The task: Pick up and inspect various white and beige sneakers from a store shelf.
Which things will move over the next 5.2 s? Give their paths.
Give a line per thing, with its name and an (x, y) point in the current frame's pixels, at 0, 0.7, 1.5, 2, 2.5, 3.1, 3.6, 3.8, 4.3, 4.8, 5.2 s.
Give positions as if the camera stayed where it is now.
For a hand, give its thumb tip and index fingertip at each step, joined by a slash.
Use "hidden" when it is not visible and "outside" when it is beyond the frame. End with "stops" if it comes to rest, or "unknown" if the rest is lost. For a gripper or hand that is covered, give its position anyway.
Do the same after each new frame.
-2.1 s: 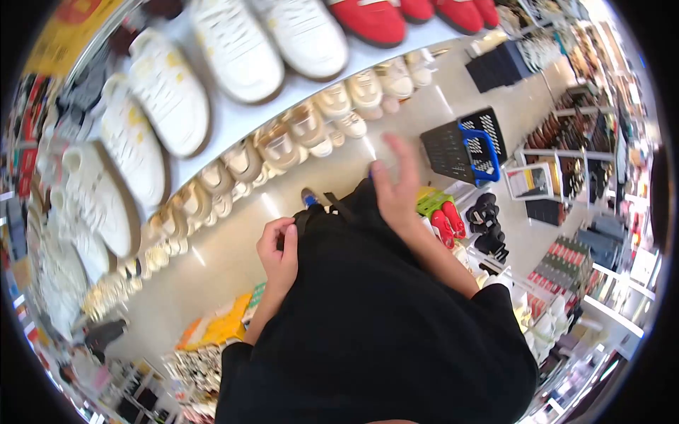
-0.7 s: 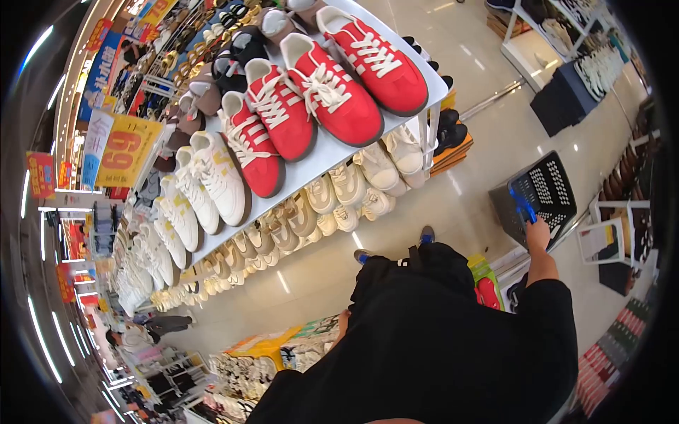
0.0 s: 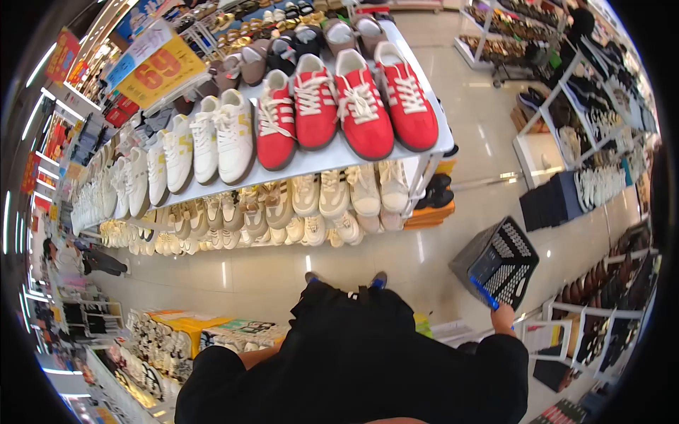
black shopping basket with blue handle: (496, 263) (475, 261) (463, 264) (471, 269) stops
white canvas sneaker: (393, 185) (393, 185) (393, 185) (393, 185) (395, 194) (367, 215) (366, 232) (367, 228) (362, 220) (353, 219) (376, 204)
left hand: (296, 347)/(293, 347) (299, 306)/(299, 303) (289, 286)/(286, 286) (331, 229)/(334, 229) (374, 226)/(374, 224) (370, 227)/(365, 208) (355, 214)/(354, 206) (344, 214)/(351, 213) (331, 230)/(356, 228) (293, 221)/(314, 213) (392, 235)/(361, 194)
right hand: (494, 308)/(498, 308) (460, 299)/(464, 298) (432, 276)/(440, 278) (406, 205)/(418, 199) (399, 192)/(397, 201) (393, 220)/(394, 206) (385, 198)/(372, 200) (389, 208)/(374, 212) (387, 218)/(394, 179) (394, 232)/(389, 186) (407, 195)/(395, 196)

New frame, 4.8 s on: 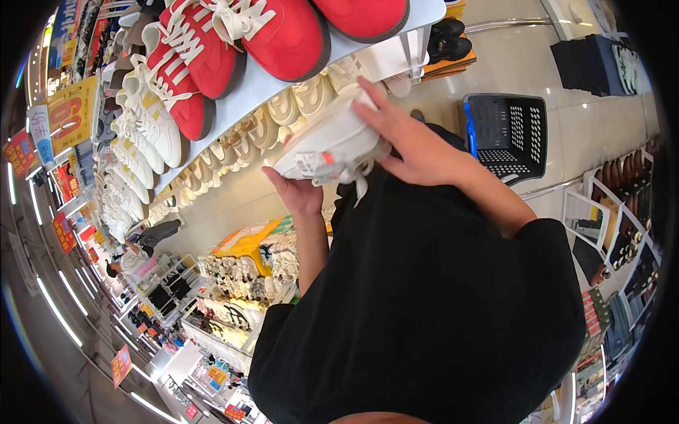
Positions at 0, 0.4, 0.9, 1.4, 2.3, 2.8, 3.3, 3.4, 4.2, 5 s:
white canvas sneaker: (329, 141) (349, 118) (378, 82) (389, 68) (383, 73) (382, 72) (384, 71) (384, 69) (371, 77) (371, 77)
white canvas sneaker: (345, 71) (345, 71) (345, 71) (345, 71) (345, 71) (344, 82) (339, 87) (330, 94) (281, 163) (282, 172)
left hand: (262, 167)/(286, 139) (379, 164)/(312, 131) (383, 114)/(371, 87) (379, 101)/(378, 74) (361, 103)/(347, 98) (347, 90)/(357, 84) (330, 100)/(347, 90) (323, 111)/(342, 100) (276, 193)/(279, 171) (248, 183)/(263, 182)
right hand: (381, 159)/(352, 104) (391, 99)/(380, 90) (381, 64)/(381, 45) (386, 71)/(384, 67) (379, 88)/(378, 76) (380, 91)/(374, 85) (386, 87)/(376, 89) (386, 86)/(378, 87) (293, 142)/(305, 106) (312, 151)/(319, 136)

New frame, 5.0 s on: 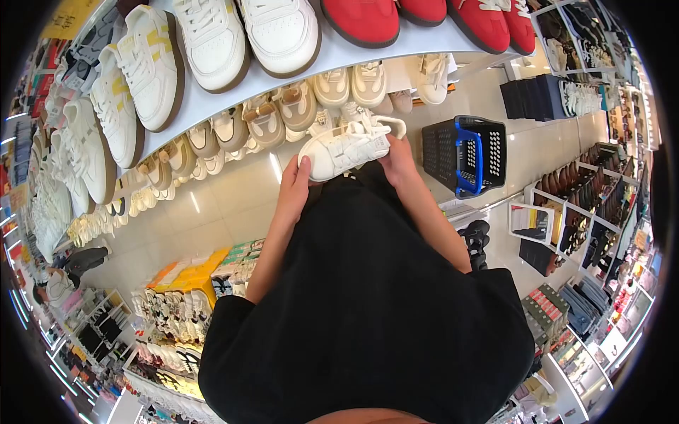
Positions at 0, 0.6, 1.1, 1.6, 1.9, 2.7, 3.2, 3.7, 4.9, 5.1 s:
white canvas sneaker: (348, 147) (328, 186) (355, 139) (399, 110) (409, 95) (408, 85) (408, 82) (404, 77) stops
white and grey sneaker with black stripes: (368, 83) (368, 83) (368, 83) (368, 83) (368, 83) (368, 83) (368, 83) (368, 83) (349, 143) (351, 150)
left hand: (305, 154)/(317, 158) (290, 152)/(326, 151) (312, 160)/(308, 135) (379, 157)/(397, 142) (399, 143)/(392, 118) (409, 100)/(403, 98) (374, 99)/(379, 104) (365, 92)/(375, 94) (327, 170)/(322, 165) (322, 171)/(318, 175)
right hand: (380, 130)/(378, 120) (340, 198)/(332, 149) (405, 148)/(414, 105) (415, 103)/(393, 100) (423, 76)/(397, 77) (425, 87)/(409, 84) (414, 101)/(407, 99) (414, 97)/(395, 100) (372, 111)/(372, 94) (369, 113)/(356, 115)

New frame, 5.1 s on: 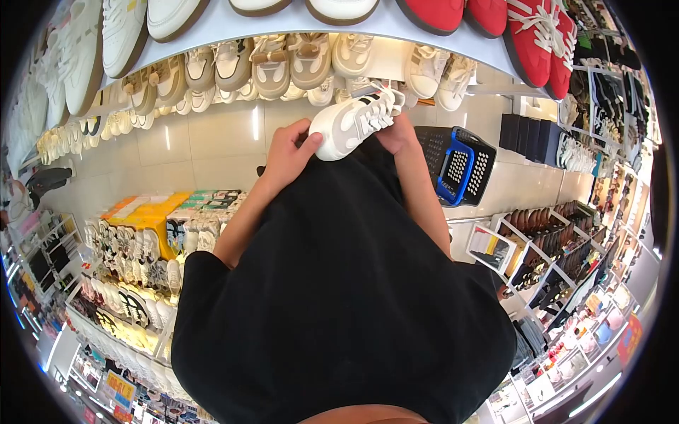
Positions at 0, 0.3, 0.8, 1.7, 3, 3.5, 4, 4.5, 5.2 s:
white and grey sneaker with black stripes: (355, 123) (363, 122) (360, 107) (319, 108) (388, 83) (389, 79) (388, 78) (388, 75) (402, 63)
white and grey sneaker with black stripes: (353, 55) (353, 55) (353, 55) (353, 55) (353, 55) (353, 55) (353, 55) (360, 66) (339, 88)
left hand: (322, 135)/(315, 138) (340, 137)/(331, 142) (296, 103)/(319, 111) (260, 101)/(272, 91) (384, 86)/(381, 88) (387, 76)/(383, 74) (350, 62)/(352, 70) (352, 52)/(355, 52) (322, 115)/(324, 100)
right hand: (384, 94)/(370, 92) (378, 98)/(359, 98) (395, 101)/(416, 83) (350, 156)/(384, 105) (402, 51)/(392, 48) (400, 80)/(390, 86) (394, 76)/(381, 79) (395, 72)/(385, 77) (403, 77)/(393, 69)

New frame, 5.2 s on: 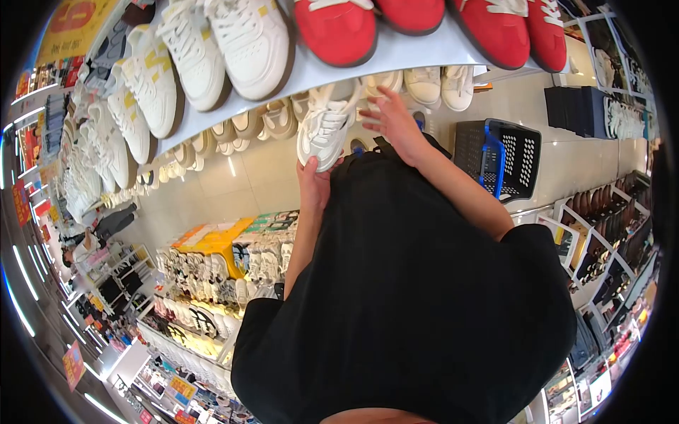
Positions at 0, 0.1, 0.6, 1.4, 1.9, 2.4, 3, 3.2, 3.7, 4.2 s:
white and grey sneaker with black stripes: (327, 125) (334, 127) (341, 173) (353, 171) (337, 172) (352, 187) (347, 177) (335, 202) (308, 199) (342, 180)
left hand: (312, 156)/(319, 137) (313, 167)/(315, 144) (314, 202)/(314, 185) (314, 204)/(319, 193) (304, 208)/(299, 180) (313, 222)/(309, 195) (300, 192)/(327, 178) (315, 188)/(335, 176) (272, 212)/(251, 196) (368, 215)/(379, 210)
right hand: (378, 100)/(375, 90) (375, 99)/(380, 79) (379, 140)/(365, 135) (383, 133)/(366, 133) (369, 140)/(366, 106) (379, 159)/(372, 116) (358, 170)/(370, 128) (346, 217)/(326, 183) (343, 179)/(344, 154) (353, 135)/(332, 145)

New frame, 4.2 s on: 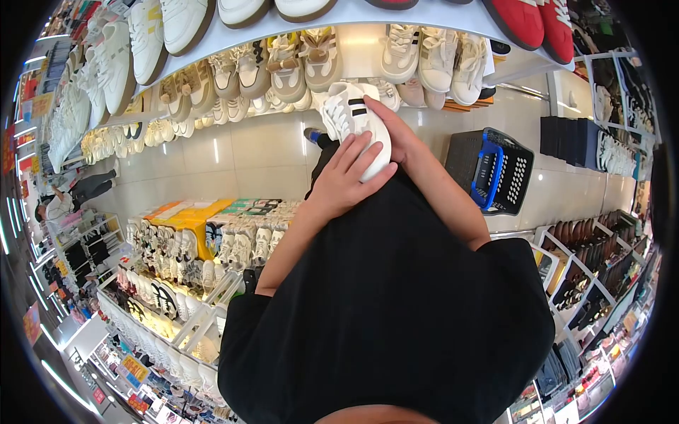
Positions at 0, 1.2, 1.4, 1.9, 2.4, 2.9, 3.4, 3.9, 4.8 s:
white and grey sneaker with black stripes: (356, 127) (351, 61) (348, 65) (351, 55) stops
beige sneaker with brown stripes: (321, 59) (321, 59) (321, 59) (321, 59) (321, 59) (317, 67) (312, 75) (337, 120) (329, 135)
left hand: (374, 176)/(390, 168) (353, 76)/(352, 80) (356, 80)/(357, 81) (331, 85)/(341, 100) (319, 75)/(335, 86) (308, 73)/(329, 79) (304, 110)/(326, 112) (319, 155)/(320, 143) (284, 136)/(321, 144)
right hand: (368, 95)/(344, 105) (359, 76)/(375, 55) (362, 78)/(379, 65) (366, 84)/(395, 94) (366, 74)/(379, 78) (366, 74)/(372, 79) (350, 86)/(346, 92) (358, 109)/(370, 85) (338, 117)/(342, 86)

